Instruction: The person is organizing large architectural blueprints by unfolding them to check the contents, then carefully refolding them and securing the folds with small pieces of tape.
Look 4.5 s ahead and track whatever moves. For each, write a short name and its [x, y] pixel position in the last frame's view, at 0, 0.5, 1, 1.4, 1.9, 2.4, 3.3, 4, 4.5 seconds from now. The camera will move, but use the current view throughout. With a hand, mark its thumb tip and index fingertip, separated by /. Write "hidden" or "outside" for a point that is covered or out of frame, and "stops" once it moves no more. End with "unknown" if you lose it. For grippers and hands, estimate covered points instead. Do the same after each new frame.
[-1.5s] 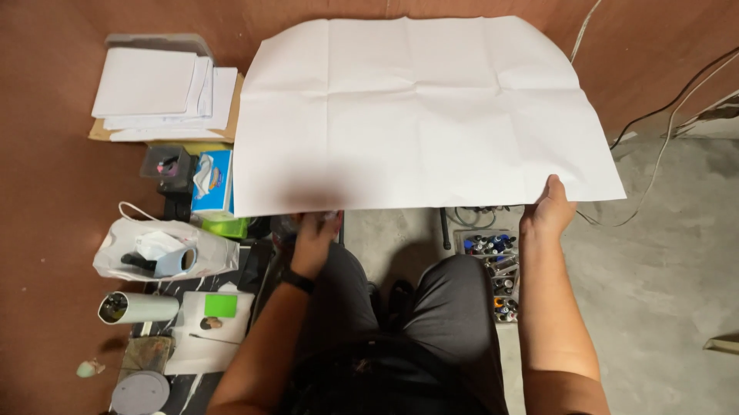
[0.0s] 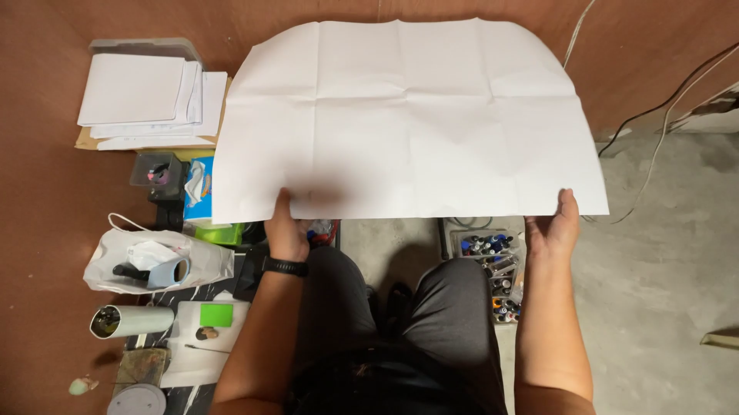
left hand: [282, 185]/[282, 187] [272, 192]/[271, 189] [328, 164]/[307, 138] [371, 131]/[347, 106] [318, 117]/[288, 102] [288, 112]/[267, 118] [294, 108]/[273, 88] [362, 119]/[338, 96] [329, 173]/[337, 171]
right hand: [568, 188]/[559, 185] [577, 194]/[578, 202] [514, 143]/[531, 122] [452, 140]/[473, 119] [524, 140]/[557, 129] [546, 139]/[558, 147] [545, 130]/[583, 112] [491, 110]/[515, 94] unknown

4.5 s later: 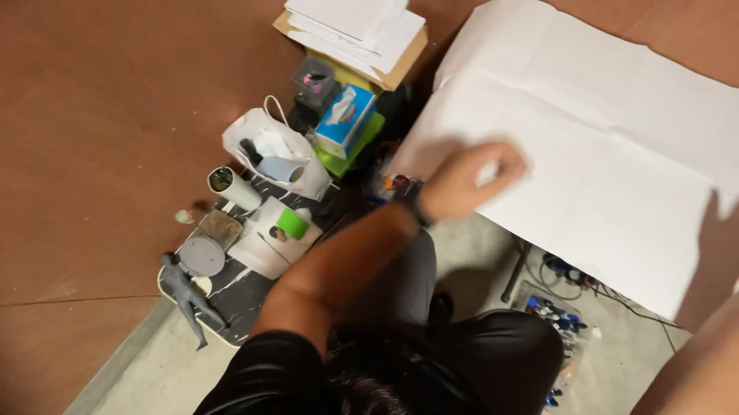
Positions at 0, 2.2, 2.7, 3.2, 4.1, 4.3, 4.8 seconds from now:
purple tape roll: [313, 81] hidden [310, 64] [460, 246] [518, 270] [515, 269] [521, 276]
left hand: [514, 170]/[521, 173] [314, 70]/[309, 73] [306, 73]/[308, 74] [443, 257]/[445, 243] [510, 282]/[510, 275] [510, 284]/[504, 277] [519, 293]/[509, 285]

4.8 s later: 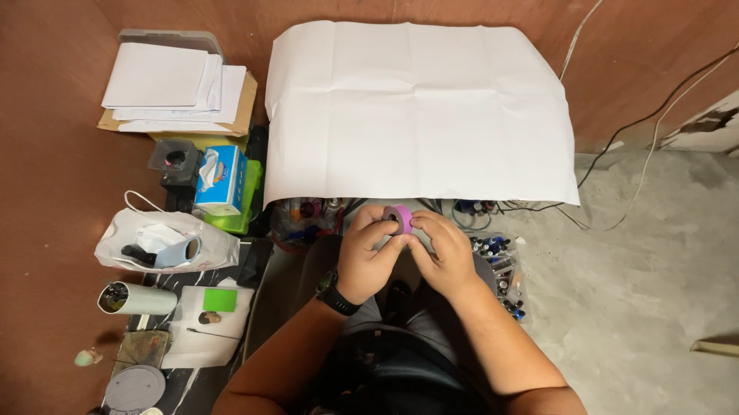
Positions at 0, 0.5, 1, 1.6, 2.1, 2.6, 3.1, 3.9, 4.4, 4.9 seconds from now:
purple tape roll: [398, 219] [400, 223] [397, 225] [404, 238] [389, 230] [382, 234] hidden hidden [216, 311] [216, 311]
purple tape strip: hidden hidden hidden hidden [414, 238] [397, 246] [376, 277] [450, 267] [488, 223] [491, 158]
left hand: [409, 234]/[398, 232] [410, 237]/[397, 235] [406, 242]/[397, 235] [408, 250]/[400, 241] [397, 236]/[384, 240] [389, 248]/[376, 250] [375, 277]/[370, 280] [216, 348]/[213, 352] [372, 190]/[377, 178] [443, 200]/[443, 155]
right hand: [400, 233]/[410, 224] [415, 235]/[417, 225] [415, 231]/[414, 239] [418, 229]/[415, 233] [434, 238]/[432, 242] [391, 252]/[393, 241] [377, 281]/[383, 281] [452, 264]/[455, 256] [492, 219]/[501, 194] [496, 155]/[496, 151]

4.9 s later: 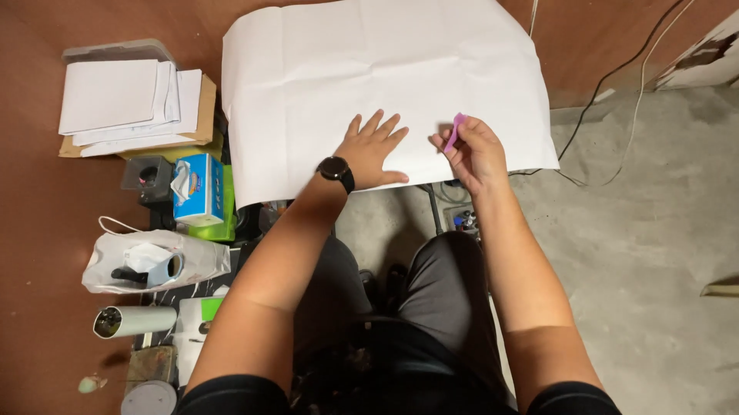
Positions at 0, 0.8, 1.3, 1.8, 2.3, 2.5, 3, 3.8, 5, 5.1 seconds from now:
purple tape roll: [207, 329] [207, 329] [207, 329] [207, 329] [207, 329] [207, 329] [207, 329] [207, 329] [194, 348] [185, 320]
purple tape strip: [454, 131] [399, 207] [400, 202] [386, 191] [387, 187] [388, 184] [391, 184] hidden [383, 182] [383, 182]
left hand: [409, 183]/[405, 135] [392, 191]/[408, 139] [385, 193]/[413, 152] [377, 186]/[413, 151] [378, 187]/[413, 150] [379, 188]/[413, 150] [385, 193]/[414, 151] [399, 182]/[414, 148] [211, 347]/[206, 347] [209, 325]/[204, 323]
right hand: [459, 127]/[459, 124] [406, 202]/[411, 194] [404, 197]/[410, 193] [389, 190]/[406, 190] [393, 181]/[409, 185] [394, 179]/[409, 185] [388, 182]/[393, 178] [432, 183]/[411, 189] [406, 241]/[395, 238] [393, 244]/[385, 236]

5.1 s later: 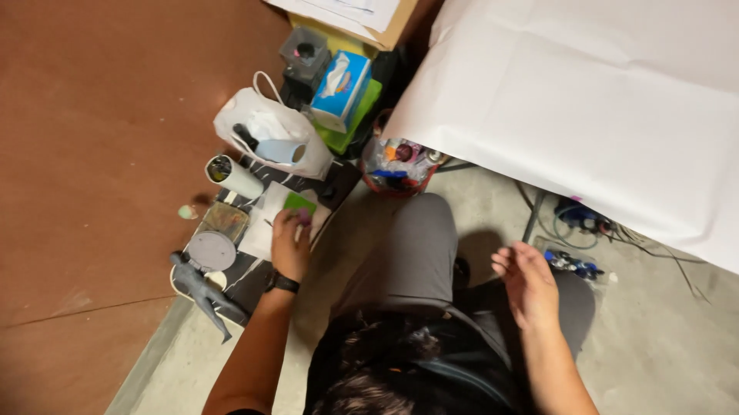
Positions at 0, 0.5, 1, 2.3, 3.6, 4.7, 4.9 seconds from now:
purple tape roll: [301, 217] [566, 252] [583, 262] [592, 273] [567, 266] [532, 262] [516, 260]
left hand: [306, 228]/[303, 224] [536, 254]/[531, 236] [551, 271]/[540, 253] [566, 280]/[550, 267] [550, 282]/[536, 265] [526, 262]/[503, 263] [516, 261]/[494, 261]
right hand: [519, 258]/[513, 245] [528, 260]/[553, 230] [556, 267]/[572, 253] [564, 278]/[569, 271] [566, 267]/[564, 265] [533, 272]/[549, 250] [514, 268]/[518, 256]

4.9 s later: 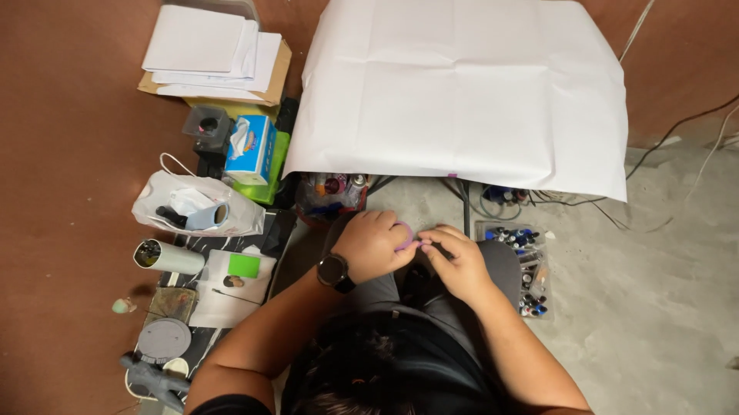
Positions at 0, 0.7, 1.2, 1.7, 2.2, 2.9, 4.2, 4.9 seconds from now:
purple tape roll: [403, 236] [408, 158] [411, 111] [406, 104] stops
purple tape strip: [417, 241] [561, 225] [650, 214] [647, 187] [622, 187] [562, 195] [558, 183] [563, 185]
left hand: [412, 238]/[393, 244] [419, 187]/[408, 199] [441, 114]/[425, 96] [565, 167]/[561, 130] [556, 176]/[580, 141] stops
right hand: [421, 246]/[419, 235] [473, 292]/[458, 283] [636, 204]/[652, 218] [626, 181]/[649, 186] [611, 177]/[627, 185] [561, 196]/[568, 188] [558, 176]/[579, 173] [608, 201]/[574, 178]

